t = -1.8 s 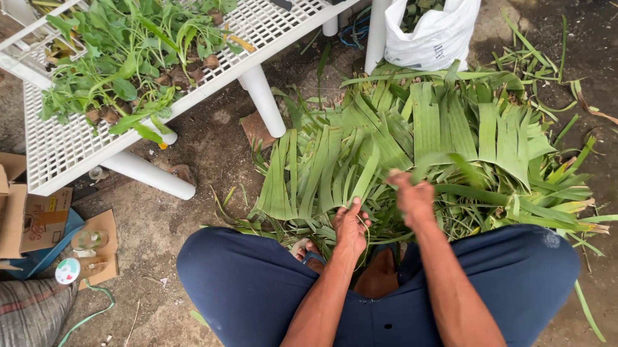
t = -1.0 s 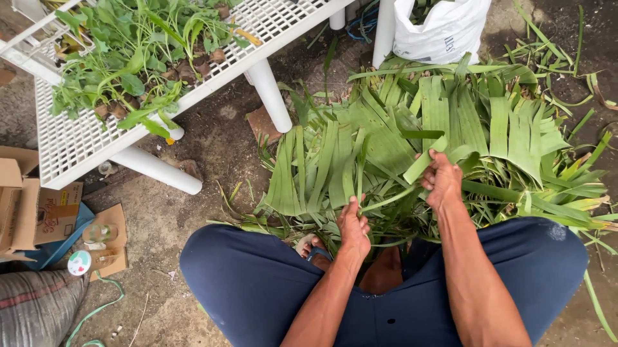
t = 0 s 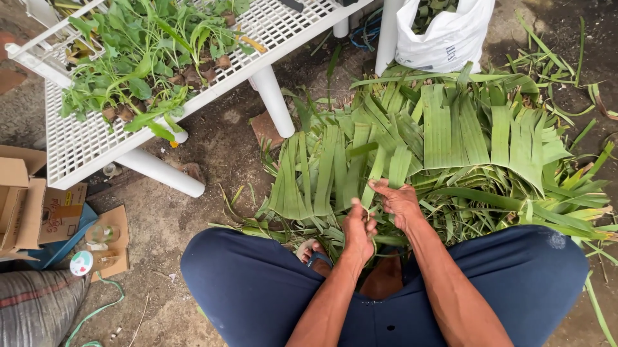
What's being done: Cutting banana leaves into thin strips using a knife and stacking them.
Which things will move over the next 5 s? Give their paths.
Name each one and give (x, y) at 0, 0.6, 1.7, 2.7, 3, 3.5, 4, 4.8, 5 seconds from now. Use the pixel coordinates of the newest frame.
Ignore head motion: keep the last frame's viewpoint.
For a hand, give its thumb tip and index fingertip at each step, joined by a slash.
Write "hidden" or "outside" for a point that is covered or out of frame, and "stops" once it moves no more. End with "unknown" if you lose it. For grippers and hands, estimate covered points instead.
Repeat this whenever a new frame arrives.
bunch of banana leaf strips: (396, 169) (428, 160) (401, 168) (402, 166) (403, 166) (464, 121) (439, 173) (445, 160) (428, 168)
left hand: (356, 199)/(369, 207) (363, 196)/(364, 197) (365, 193)/(363, 196) (365, 190)/(365, 196) (364, 191)/(363, 196) (355, 196)/(357, 198) (346, 194)/(348, 197) (353, 198)/(354, 209) (355, 199)/(354, 211)
right hand: (372, 187)/(378, 188) (412, 172)/(409, 170) (378, 190)/(382, 183) (380, 190)/(381, 184) (380, 191)/(381, 186) (444, 122)/(443, 129) (384, 171)/(383, 186) (434, 163)/(430, 167) (409, 169)/(407, 173)

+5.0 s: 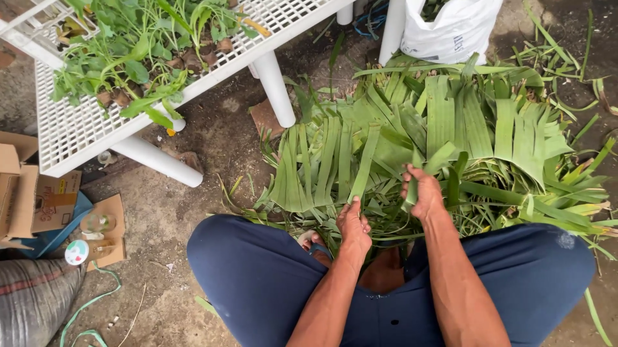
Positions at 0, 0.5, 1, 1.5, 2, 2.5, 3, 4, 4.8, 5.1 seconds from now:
bunch of banana leaf strips: (431, 166) (400, 172) (399, 170) (398, 170) (397, 169) (579, 111) (397, 158) (416, 161) (415, 160) (407, 159)
left hand: (356, 195)/(355, 208) (355, 192)/(353, 205) (361, 189)/(355, 210) (359, 189)/(352, 205) (357, 188)/(356, 198) (350, 192)/(355, 194) (343, 188)/(366, 200) (354, 187)/(365, 187) (364, 191)/(370, 189) (363, 188)/(370, 191)
right hand: (412, 167)/(409, 170) (368, 183)/(369, 189) (368, 192)/(371, 189) (369, 195)/(370, 187) (368, 192)/(369, 190) (543, 87)/(545, 86) (370, 173)/(374, 178) (391, 176)/(395, 179) (394, 168)/(386, 174) (379, 178)/(383, 179)

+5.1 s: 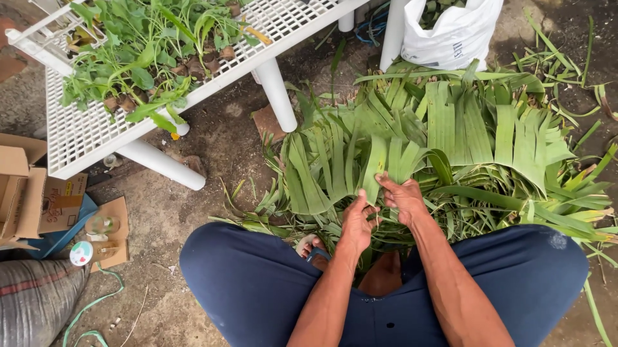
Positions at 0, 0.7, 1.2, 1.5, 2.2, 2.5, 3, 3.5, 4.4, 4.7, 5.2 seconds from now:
bunch of banana leaf strips: (407, 163) (410, 164) (409, 164) (408, 165) (558, 138) (424, 180) (433, 170) (412, 173) (409, 170) (399, 172) (439, 163)
left hand: (363, 192)/(370, 194) (368, 189)/(365, 190) (370, 190)/(364, 190) (372, 190)/(367, 187) (348, 196)/(345, 203) (359, 192)/(356, 199) (365, 191)/(363, 200) (364, 196)/(362, 208) (360, 198)/(362, 203) (360, 197)/(359, 203) (352, 195)/(353, 209)
right hand: (379, 182)/(383, 183) (379, 185)/(383, 180) (379, 187)/(382, 182) (378, 186)/(379, 181) (515, 118)/(517, 121) (376, 180)/(379, 192) (404, 174)/(406, 179) (391, 183)/(390, 181) (387, 189)/(387, 185) (375, 182)/(378, 194) (411, 174)/(408, 181)

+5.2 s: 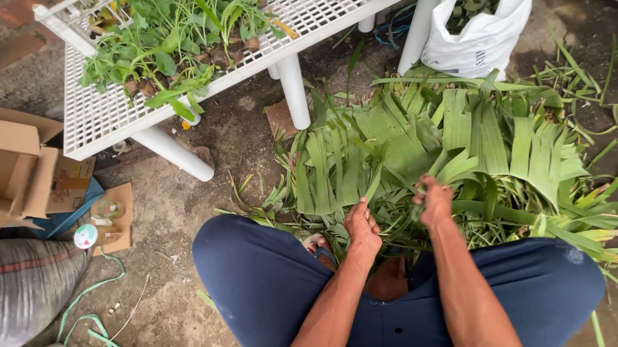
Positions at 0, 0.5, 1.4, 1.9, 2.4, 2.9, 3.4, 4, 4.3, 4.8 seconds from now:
bunch of banana leaf strips: (451, 169) (396, 170) (407, 168) (405, 171) (405, 171) (412, 169) (609, 115) (426, 186) (412, 186) (406, 179)
left hand: (362, 197)/(361, 210) (359, 196)/(359, 207) (366, 192)/(365, 196) (370, 195)/(368, 194) (371, 192)/(369, 195) (374, 193)/(372, 196) (341, 194)/(343, 194) (348, 192)/(350, 197) (349, 194)/(351, 200) (351, 195)/(354, 201)
right hand: (422, 178)/(418, 185) (379, 187)/(384, 190) (386, 178)/(381, 184) (381, 189)/(383, 187) (381, 190)/(382, 186) (386, 180)/(388, 182) (605, 100)/(570, 111) (403, 186)/(395, 191) (391, 188)/(384, 194) (379, 183)/(378, 194)

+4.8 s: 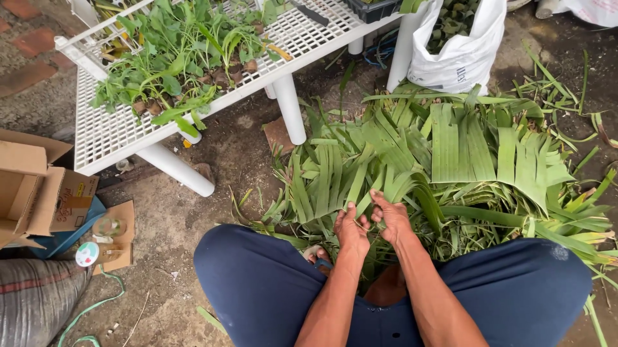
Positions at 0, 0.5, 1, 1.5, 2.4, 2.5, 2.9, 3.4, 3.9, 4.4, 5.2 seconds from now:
split banana leaf section: (328, 185) (329, 187) (330, 182) (327, 181) (329, 181) (329, 180) (327, 183) (321, 188) (332, 182) stops
bunch of banana leaf strips: (400, 185) (445, 180) (409, 183) (402, 190) (424, 178) (416, 174) (399, 176) (450, 164) (411, 173) stops
left hand: (348, 202)/(351, 208) (352, 203)/(352, 216) (350, 199)/(351, 214) (338, 199)/(341, 211) (353, 202)/(353, 206) (352, 202)/(352, 204) (354, 202)/(351, 208) (343, 204)/(348, 205) (361, 199)/(365, 202) (361, 199)/(362, 196) (353, 196)/(359, 197)
right hand: (374, 189)/(374, 201) (427, 175)/(426, 180) (389, 185)/(382, 192) (381, 192)/(373, 206) (397, 182)/(397, 179) (392, 181)/(392, 181) (370, 187)/(369, 192) (424, 161)/(431, 166) (384, 187)/(386, 182) (378, 187)/(384, 187) (381, 187)/(387, 183)

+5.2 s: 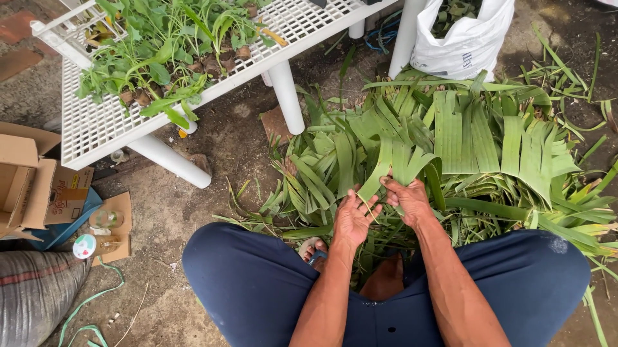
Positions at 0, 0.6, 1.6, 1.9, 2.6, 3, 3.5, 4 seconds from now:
bunch of banana leaf strips: (409, 165) (417, 165) (431, 167) (478, 163) (462, 164) (439, 171) (401, 186) (420, 179)
left hand: (351, 189)/(358, 191) (362, 195)/(364, 188) (357, 199)/(356, 199) (347, 210)/(348, 215) (358, 201)/(357, 201) (360, 196)/(358, 197) stops
right hand: (380, 181)/(386, 177) (385, 178)/(391, 174) (412, 169)/(404, 168) (459, 162)/(446, 160) (438, 164)/(426, 167) (417, 172)/(405, 178) (376, 190)/(366, 207) (394, 180)/(382, 191)

